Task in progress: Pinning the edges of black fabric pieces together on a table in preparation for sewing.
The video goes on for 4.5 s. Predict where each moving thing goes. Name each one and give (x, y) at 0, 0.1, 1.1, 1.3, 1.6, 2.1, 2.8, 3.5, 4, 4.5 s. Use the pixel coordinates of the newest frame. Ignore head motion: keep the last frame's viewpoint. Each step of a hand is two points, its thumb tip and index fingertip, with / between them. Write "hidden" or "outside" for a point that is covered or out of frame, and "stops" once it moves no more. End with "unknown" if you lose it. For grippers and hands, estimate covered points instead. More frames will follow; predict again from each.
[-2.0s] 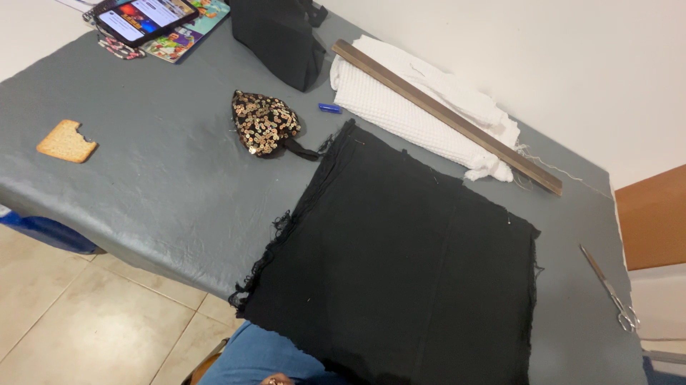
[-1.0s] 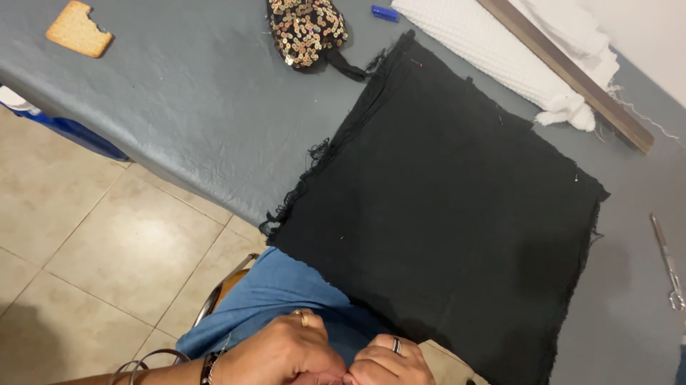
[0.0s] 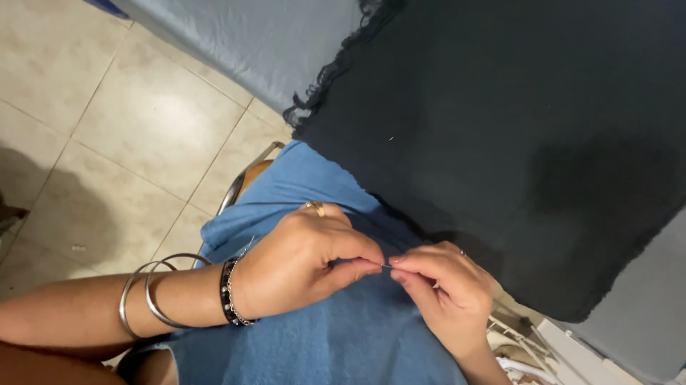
black fabric pieces: (509, 123) (509, 123) (509, 123) (509, 123) (509, 123) (509, 123) (509, 123) (509, 123) (527, 114) (530, 111)
pink-headed sewing pin: (387, 266) (385, 266) (379, 283) (378, 283) (377, 284) (383, 282) (380, 286) (437, 227) outside outside
left hand: (379, 268)/(382, 268) (378, 270)/(383, 269) (375, 282)/(380, 285) (374, 283)/(378, 288) (376, 283)/(375, 290) (381, 277)/(381, 285) (376, 286)/(365, 297) (415, 211)/(407, 213) outside outside
right hand: (393, 265)/(395, 261) (393, 265)/(394, 263) (383, 281)/(391, 279) (383, 280)/(388, 281) (384, 281)/(388, 281) (388, 272)/(392, 277) (383, 272)/(391, 277) (460, 236)/(465, 227) outside outside

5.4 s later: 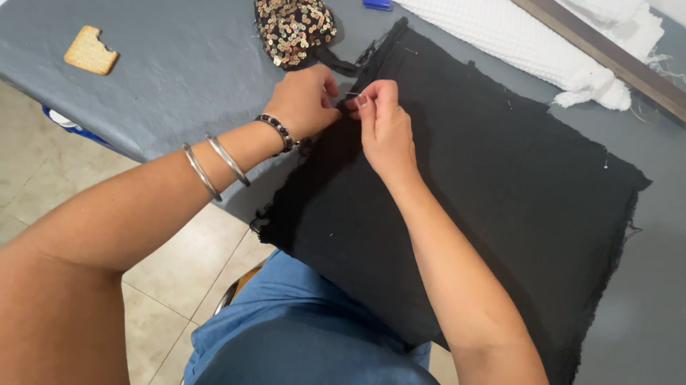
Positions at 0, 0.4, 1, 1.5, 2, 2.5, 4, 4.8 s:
black fabric pieces: (456, 200) (456, 201) (456, 200) (452, 203) (447, 202) (449, 203) (437, 202) (437, 204)
pink-headed sewing pin: (355, 94) (354, 95) (374, 84) (374, 83) (384, 80) (366, 86) (346, 121) (346, 121)
left hand: (328, 111)/(332, 98) (343, 138)/(334, 118) (345, 128)/(349, 114) (332, 124)/(335, 106) (356, 115)/(350, 111) (345, 106)/(341, 106) (324, 122)/(343, 99) (334, 121)/(348, 95)
right hand: (365, 96)/(365, 100) (361, 94)/(363, 98) (384, 87)/(378, 89) (384, 88)/(380, 90) (392, 87)/(386, 87) (374, 89)/(372, 91) (354, 121)/(358, 123) (350, 124)/(349, 121)

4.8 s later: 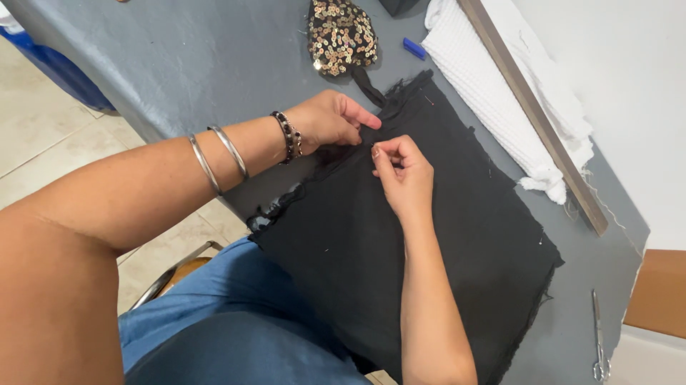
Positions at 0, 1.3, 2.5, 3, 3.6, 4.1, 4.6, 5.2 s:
black fabric pieces: (416, 241) (412, 241) (404, 241) (408, 239) (403, 238) (402, 237) (415, 237) (424, 238)
pink-headed sewing pin: (374, 147) hidden hidden hidden hidden (355, 149) stops
left hand: (359, 141)/(377, 122) (301, 211)/(294, 195) (325, 179)/(321, 173) (313, 184)/(308, 163) (307, 218)/(300, 186) (298, 200)/(296, 199) (276, 209)/(282, 209) (267, 216)/(277, 208)
right hand: (377, 151)/(377, 148) (345, 158)/(335, 150) (344, 171)/(340, 167) (333, 159)/(326, 157) (334, 169)/(327, 151) (360, 191)/(353, 165) (397, 340)/(404, 351) (404, 352)/(429, 347)

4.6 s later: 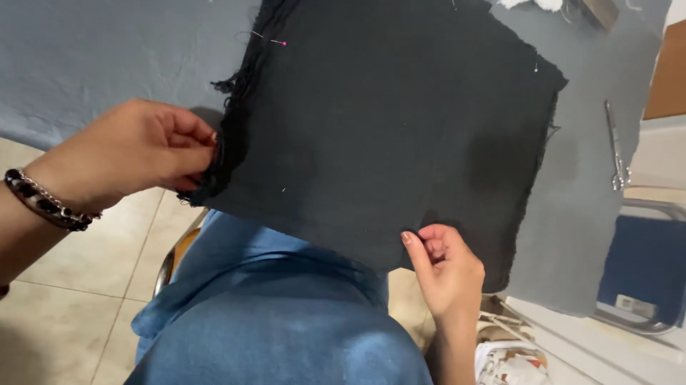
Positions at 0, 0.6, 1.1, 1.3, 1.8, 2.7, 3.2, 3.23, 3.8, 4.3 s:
black fabric pieces: (391, 123) (400, 120) (392, 124) (386, 129) (386, 126) (393, 124) (388, 126) (387, 125) (378, 134) (371, 135)
left hand: (213, 158)/(223, 155) (203, 172)/(212, 157) (221, 169)/(203, 155) (196, 187)/(194, 153) (233, 152)/(213, 115) (230, 158)/(209, 125) (214, 167)/(199, 146) (214, 166)/(199, 146) (193, 154)/(188, 139) (195, 191)/(206, 184)
right hand: (409, 236)/(419, 242) (419, 244)/(445, 229) (425, 228)/(441, 212) (319, 150)/(296, 134) (226, 108)/(224, 107) (241, 83)/(231, 77) (229, 100)/(216, 92) (225, 113)/(212, 104) (216, 151)/(213, 147) (221, 150)/(217, 145)

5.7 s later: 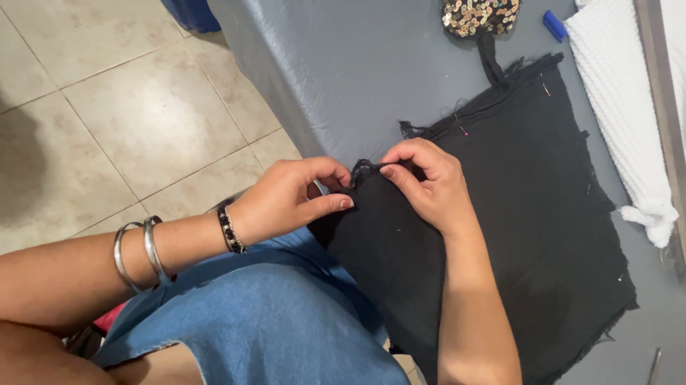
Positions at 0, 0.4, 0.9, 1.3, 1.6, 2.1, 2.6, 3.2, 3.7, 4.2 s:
black fabric pieces: (496, 240) (497, 238) (496, 237) (496, 237) (497, 238) (498, 240) (485, 240) (496, 237) (481, 224) (470, 213)
left hand: (348, 203)/(348, 187) (346, 197)/(342, 191) (360, 201)/(363, 180) (344, 200)/(338, 189) (360, 203)/(353, 167) (351, 184)/(341, 193) (356, 212)/(327, 212) (362, 204)/(315, 200) (358, 196)/(305, 191) (354, 196)/(300, 189)
right hand: (383, 165)/(385, 163) (375, 180)/(378, 165) (379, 180)/(381, 171) (373, 181)/(374, 164) (374, 179)/(374, 162) (385, 166)/(396, 140) (362, 192)/(361, 185) (359, 191)/(358, 183) (443, 97)/(438, 91) outside

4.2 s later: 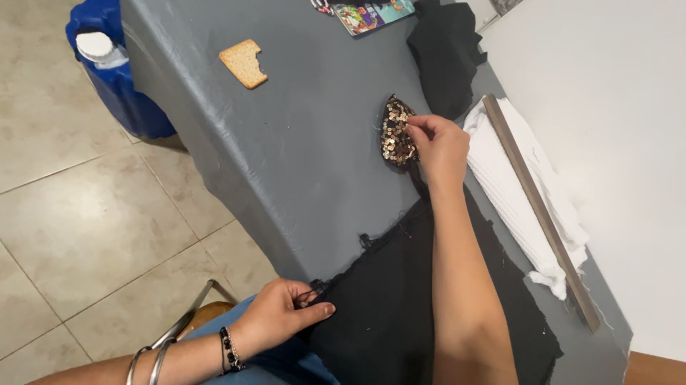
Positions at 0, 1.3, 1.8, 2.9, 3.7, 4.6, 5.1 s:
black fabric pieces: (431, 310) (432, 307) (434, 309) (434, 307) (432, 326) (418, 306) (417, 315)
silver sewing pin: hidden (372, 326) (332, 319) (331, 317) (327, 307) stops
left hand: (334, 306)/(287, 307) (316, 317)/(308, 316) (320, 319)/(310, 312) (313, 311)/(313, 310) (295, 331)/(296, 327) (267, 316)/(274, 309) (287, 327)/(290, 311)
right hand: (412, 128)/(408, 121) (387, 328)/(381, 322) (338, 331)/(337, 330) (338, 318)/(338, 313) (302, 383)/(316, 349) outside (498, 269)/(524, 286)

